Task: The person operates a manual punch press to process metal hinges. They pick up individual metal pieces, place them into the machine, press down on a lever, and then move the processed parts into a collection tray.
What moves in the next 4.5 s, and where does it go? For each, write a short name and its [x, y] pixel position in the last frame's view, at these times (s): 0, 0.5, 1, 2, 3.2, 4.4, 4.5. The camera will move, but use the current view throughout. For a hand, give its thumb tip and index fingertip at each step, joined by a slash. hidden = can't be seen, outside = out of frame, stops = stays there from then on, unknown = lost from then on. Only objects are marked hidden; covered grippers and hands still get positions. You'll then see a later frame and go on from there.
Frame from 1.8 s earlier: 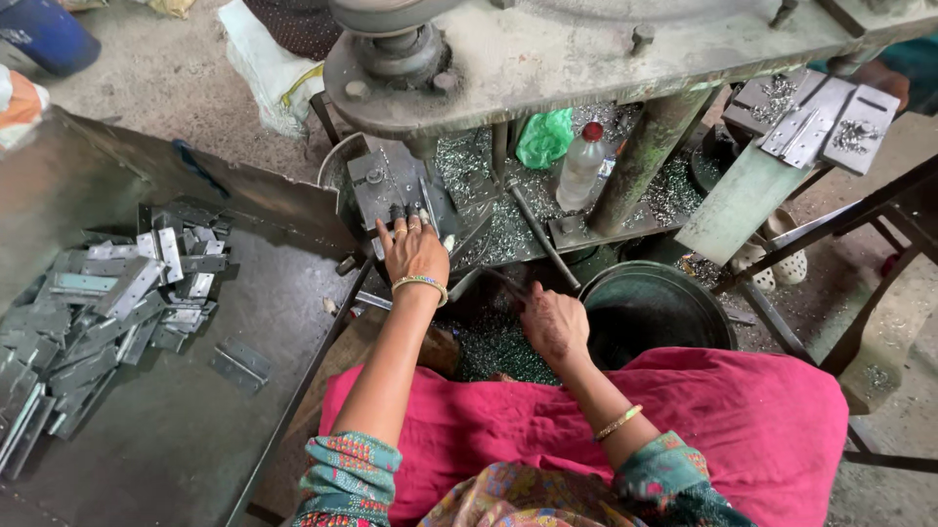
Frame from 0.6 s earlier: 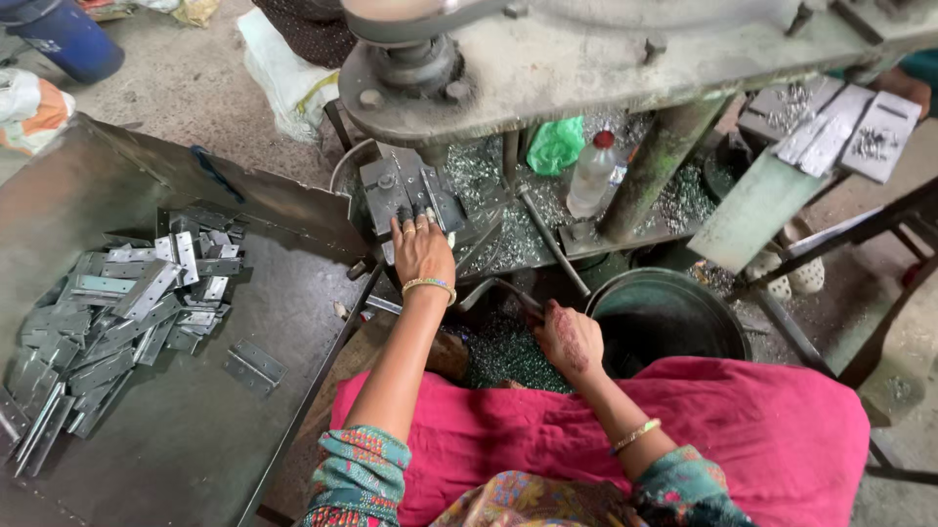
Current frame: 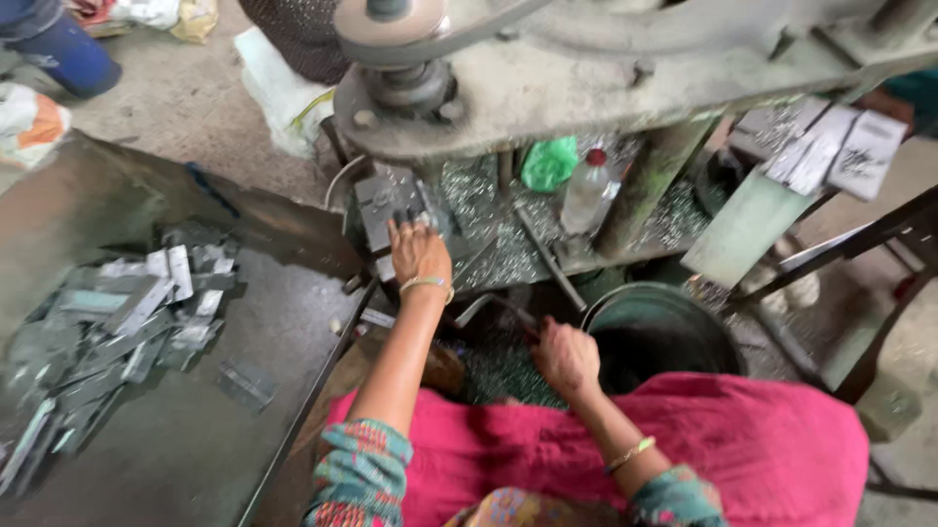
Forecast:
curved metal press lever: [506, 306] [505, 292] [509, 299] [489, 279] [468, 278] [477, 291] [480, 292]
steel hinge: [421, 209] [416, 192] [418, 199] [420, 198] [197, 358] hidden hidden
left hand: [433, 224]/[421, 214] [421, 212]/[418, 213] [420, 220]/[413, 216] [423, 226]/[419, 221] [263, 359]/[209, 356] [302, 393]/[277, 388] [302, 387]/[263, 378]
right hand: [532, 336]/[547, 324] [522, 321]/[541, 319] [526, 330]/[546, 321] [522, 303]/[530, 307] [512, 271]/[536, 279] [520, 286]/[538, 279] [517, 282]/[534, 274]

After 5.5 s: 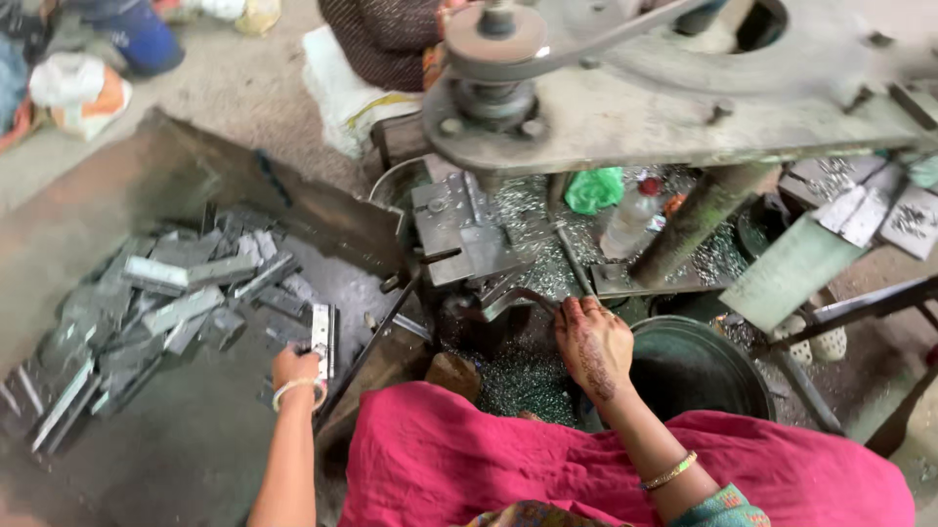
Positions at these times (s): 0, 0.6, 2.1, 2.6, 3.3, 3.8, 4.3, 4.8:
curved metal press lever: [528, 296] [530, 297] [530, 317] [537, 316] [541, 306] [540, 334] [532, 307] [522, 298]
steel hinge: [322, 337] [487, 251] [464, 213] [472, 207] [468, 193] [468, 211] [502, 267] [485, 240]
left hand: [317, 348]/[311, 341] [504, 283]/[476, 253] [484, 249]/[466, 232] [479, 237]/[473, 229] [467, 221]/[463, 206] [470, 228]/[466, 209] [498, 302]/[495, 289] [491, 250]/[485, 239]
right hand: [558, 313]/[570, 309] [556, 322]/[560, 315] [558, 363]/[574, 355] [559, 360]/[574, 351] [559, 353]/[575, 347] [566, 369]/[583, 363] [542, 321]/[557, 320] [541, 314]/[557, 312]

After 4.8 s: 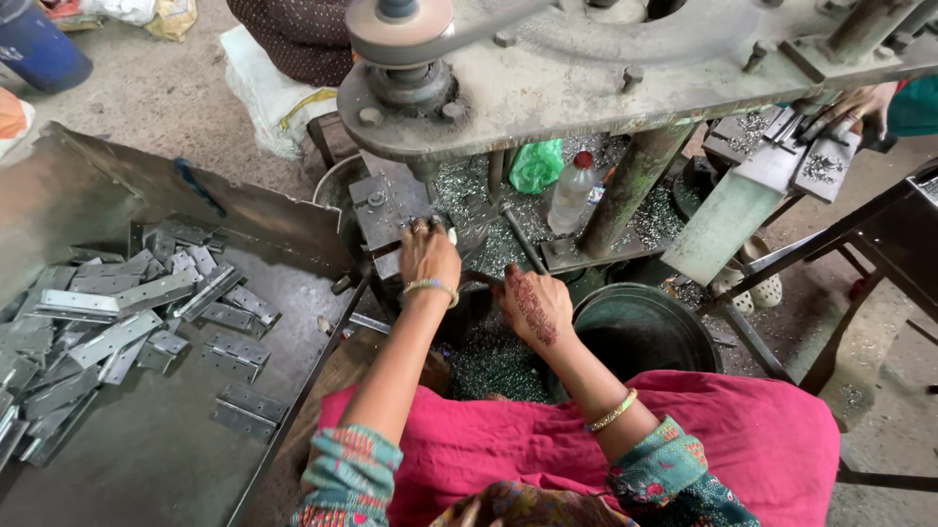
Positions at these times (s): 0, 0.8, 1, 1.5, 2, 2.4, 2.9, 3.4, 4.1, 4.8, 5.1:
curved metal press lever: [481, 278] [506, 294] [489, 275] [497, 281] [500, 286] [501, 293] stops
steel hinge: [435, 224] [432, 217] [426, 215] [424, 206] [423, 205] [424, 206] [416, 195] [422, 192] [406, 191] [413, 186] [415, 190]
left hand: [443, 234]/[435, 223] [442, 260]/[430, 246] [432, 245]/[426, 238] [436, 240]/[426, 235] [434, 240]/[428, 238] [438, 240]/[425, 234] [432, 227]/[419, 215] [431, 232]/[425, 225] [420, 222]/[413, 221] stops
right hand: [501, 291]/[517, 286] [532, 331]/[543, 317] [514, 298]/[531, 292] [522, 316]/[536, 307] [521, 316]/[538, 310] [527, 331]/[542, 322] [524, 328]/[541, 320] [525, 326]/[541, 318] [518, 322]/[538, 318] [526, 335]/[545, 331] [527, 330]/[545, 326]

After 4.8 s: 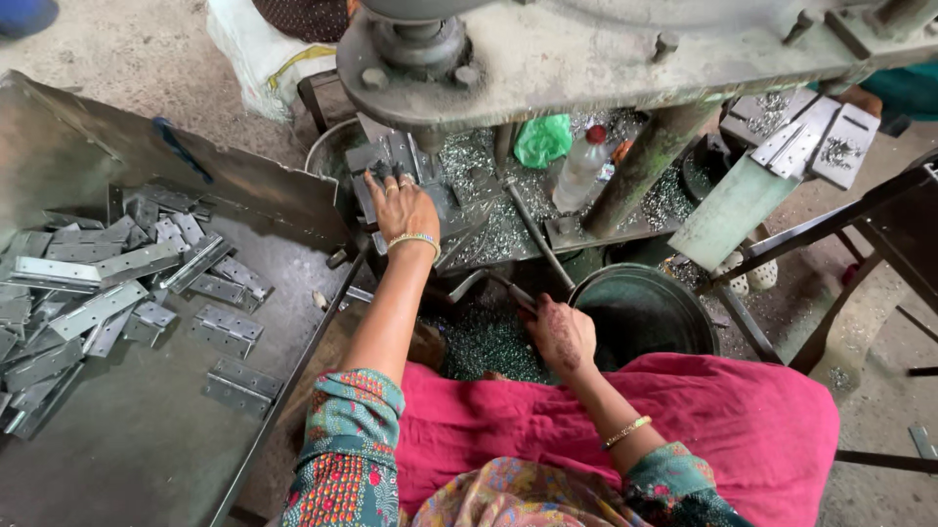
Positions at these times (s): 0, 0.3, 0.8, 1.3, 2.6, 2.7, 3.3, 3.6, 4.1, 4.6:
curved metal press lever: [501, 281] [500, 278] [503, 273] [481, 250] [471, 254] [471, 252] [471, 254] [475, 254] [482, 254] [488, 254]
steel hinge: [409, 162] [411, 167] [407, 162] [242, 303] hidden hidden hidden hidden hidden hidden
steel hinge: [226, 328] [226, 328] [226, 328] [226, 328] [273, 325] [270, 325] [421, 289] [458, 260] [476, 251] [441, 220]
left hand: [416, 201]/[410, 196] [418, 202]/[412, 195] [426, 206]/[417, 180] [274, 304]/[227, 300] [282, 348]/[272, 340] [279, 351]/[270, 342] [424, 302]/[416, 281] [469, 268]/[463, 251] [445, 251]/[452, 242] [439, 238]/[414, 223]
right hand: [525, 320]/[543, 316] [526, 315]/[544, 311] [542, 308]/[555, 302] [513, 251]/[539, 254] [503, 260]/[524, 255] [502, 259]/[523, 256] [485, 287]/[493, 256] [478, 301]/[476, 237] [498, 258]/[499, 244] [504, 279]/[516, 271]

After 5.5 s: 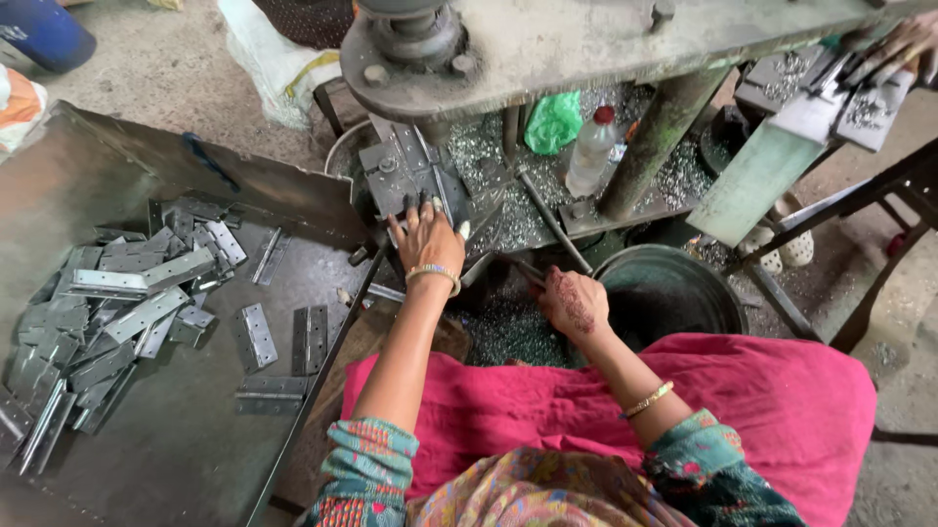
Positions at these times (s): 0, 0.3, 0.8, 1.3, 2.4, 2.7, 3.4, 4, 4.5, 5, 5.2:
curved metal press lever: [516, 263] [510, 264] [498, 257] [505, 261] [508, 268] [511, 278] [513, 280] [493, 253] stops
steel hinge: [437, 190] [435, 199] [429, 190] [423, 173] [420, 173] [415, 173] [417, 167] [454, 218] [435, 202] [448, 213] [432, 199]
left hand: [458, 232]/[436, 217] [452, 238]/[434, 219] [436, 212]/[424, 198] [445, 214]/[432, 210] [431, 206]/[421, 191] [419, 202]/[413, 189] [421, 195]/[414, 176] [449, 238]/[449, 227] [444, 213]/[436, 213] [467, 229]/[441, 216] [450, 224]/[435, 214]
right hand: [538, 301]/[552, 293] [534, 298]/[551, 294] [527, 286]/[545, 288] [530, 286]/[548, 289] [528, 291]/[548, 287] [533, 306]/[552, 301] [539, 312]/[556, 305] [512, 273]/[527, 276] stops

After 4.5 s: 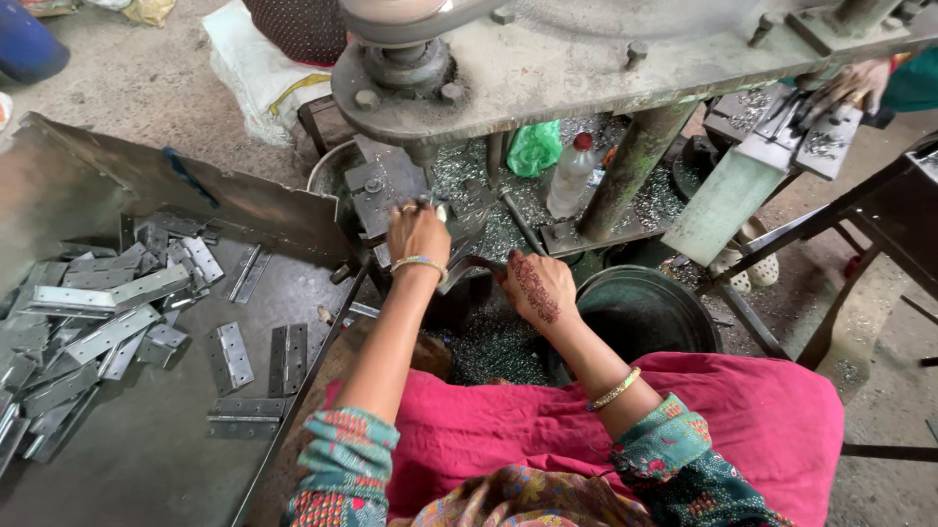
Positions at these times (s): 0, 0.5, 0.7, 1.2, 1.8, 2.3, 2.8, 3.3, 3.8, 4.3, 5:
curved metal press lever: [482, 262] [488, 263] [487, 259] [501, 271] [502, 280] [508, 295] [500, 282] [492, 275] [503, 282] [477, 261] [488, 257]
steel hinge: [429, 209] [442, 220] [427, 206] [428, 204] [429, 207] [428, 205] [413, 178] [414, 179] [404, 173] hidden hidden
steel hinge: [232, 356] [232, 356] [232, 356] [232, 356] [232, 356] [232, 356] [232, 356] [232, 356] [232, 356] [228, 348] [244, 339]
left hand: [438, 220]/[431, 219] [461, 236]/[435, 223] [444, 231]/[429, 221] [444, 229]/[422, 212] [431, 235]/[423, 222] [439, 236]/[421, 216] [425, 213]/[418, 205] [417, 206]/[410, 197] [415, 198]/[409, 187] [271, 354]/[230, 351] [258, 344]/[251, 342]
right hand: [507, 284]/[522, 282] [507, 283]/[525, 284] [506, 284]/[525, 281] [524, 295]/[538, 289] [526, 317]/[541, 307] [531, 328]/[544, 315] [525, 318]/[538, 313] [518, 309]/[536, 307] [536, 323]/[547, 307] [509, 263]/[530, 256] [515, 255]/[535, 255]

